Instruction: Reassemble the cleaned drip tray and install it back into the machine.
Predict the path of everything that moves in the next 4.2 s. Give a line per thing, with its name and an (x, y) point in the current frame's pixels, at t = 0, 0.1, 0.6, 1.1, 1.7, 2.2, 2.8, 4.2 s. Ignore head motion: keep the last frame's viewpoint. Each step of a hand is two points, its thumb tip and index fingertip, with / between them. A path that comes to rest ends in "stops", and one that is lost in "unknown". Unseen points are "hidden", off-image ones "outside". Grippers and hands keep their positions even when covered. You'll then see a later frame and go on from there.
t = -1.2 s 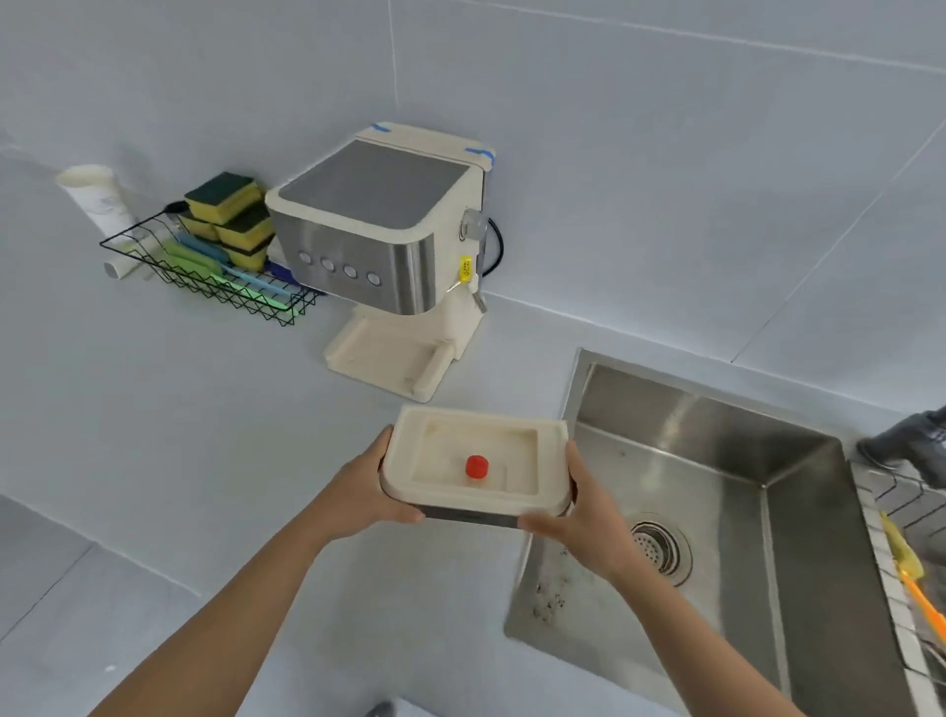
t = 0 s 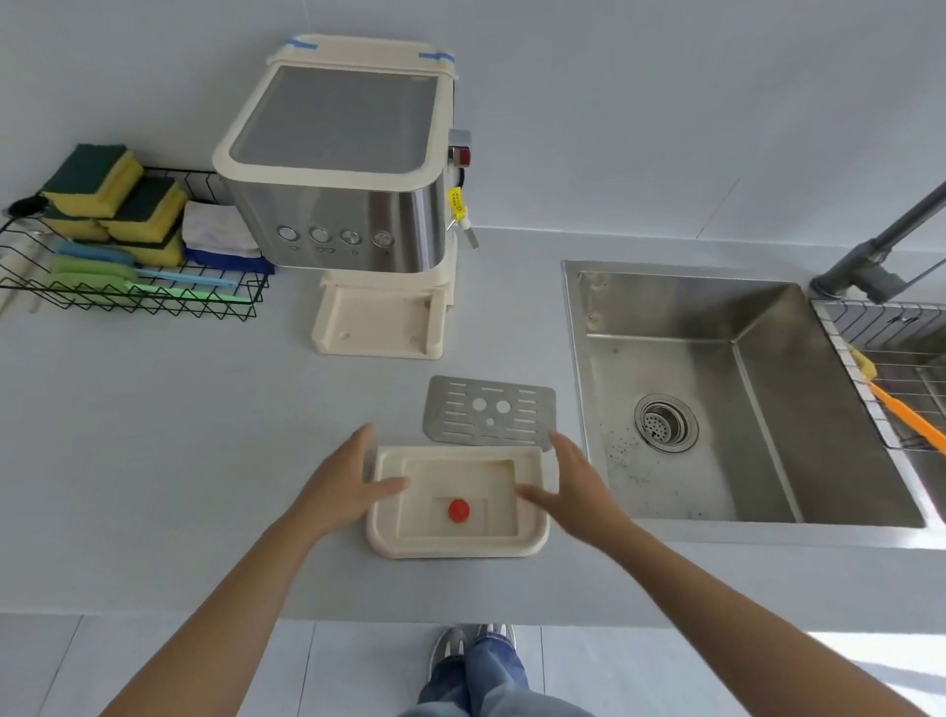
slotted metal drip tray grate: (489, 412) (489, 412) (492, 413) (492, 414) (490, 412) (481, 434) (460, 497) (458, 501)
left hand: (406, 479)/(371, 417) (420, 445)/(391, 387) (453, 446)/(457, 372) (456, 447)/(454, 379) (465, 429)/(452, 374) (430, 408)/(412, 399) (410, 467)/(383, 465) (403, 500)/(385, 465)
right hand: (512, 483)/(536, 430) (520, 445)/(543, 399) (530, 448)/(534, 389) (523, 445)/(538, 381) (526, 433)/(541, 378) (530, 421)/(555, 403) (510, 483)/(546, 471) (502, 511)/(522, 466)

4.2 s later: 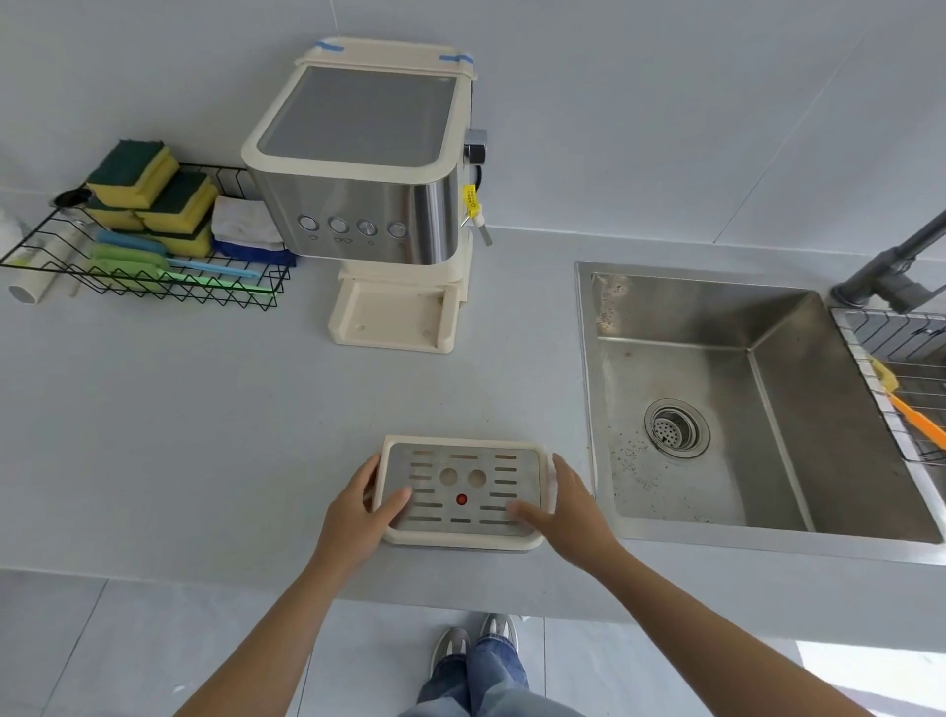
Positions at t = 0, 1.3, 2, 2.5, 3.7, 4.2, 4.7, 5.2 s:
cream plastic drip tray with red float: (461, 495) (387, 342) (389, 326) (393, 324) (390, 336) (392, 330) (397, 321) (395, 319)
slotted metal drip tray grate: (461, 489) (384, 334) (386, 318) (390, 318) (387, 328) (389, 323) (395, 316) (393, 314)
left hand: (408, 485)/(392, 452) (349, 375)/(340, 310) (354, 354)/(335, 285) (357, 352)/(348, 294) (353, 365)/(346, 296) (356, 359)/(341, 289) (363, 349)/(349, 296) (360, 349)/(350, 294)
right hand: (505, 502)/(526, 460) (409, 380)/(438, 325) (405, 359)/(435, 316) (408, 360)/(438, 319) (407, 371)/(440, 323) (410, 366)/(442, 318) (415, 358)/(444, 320) (415, 356)/(445, 316)

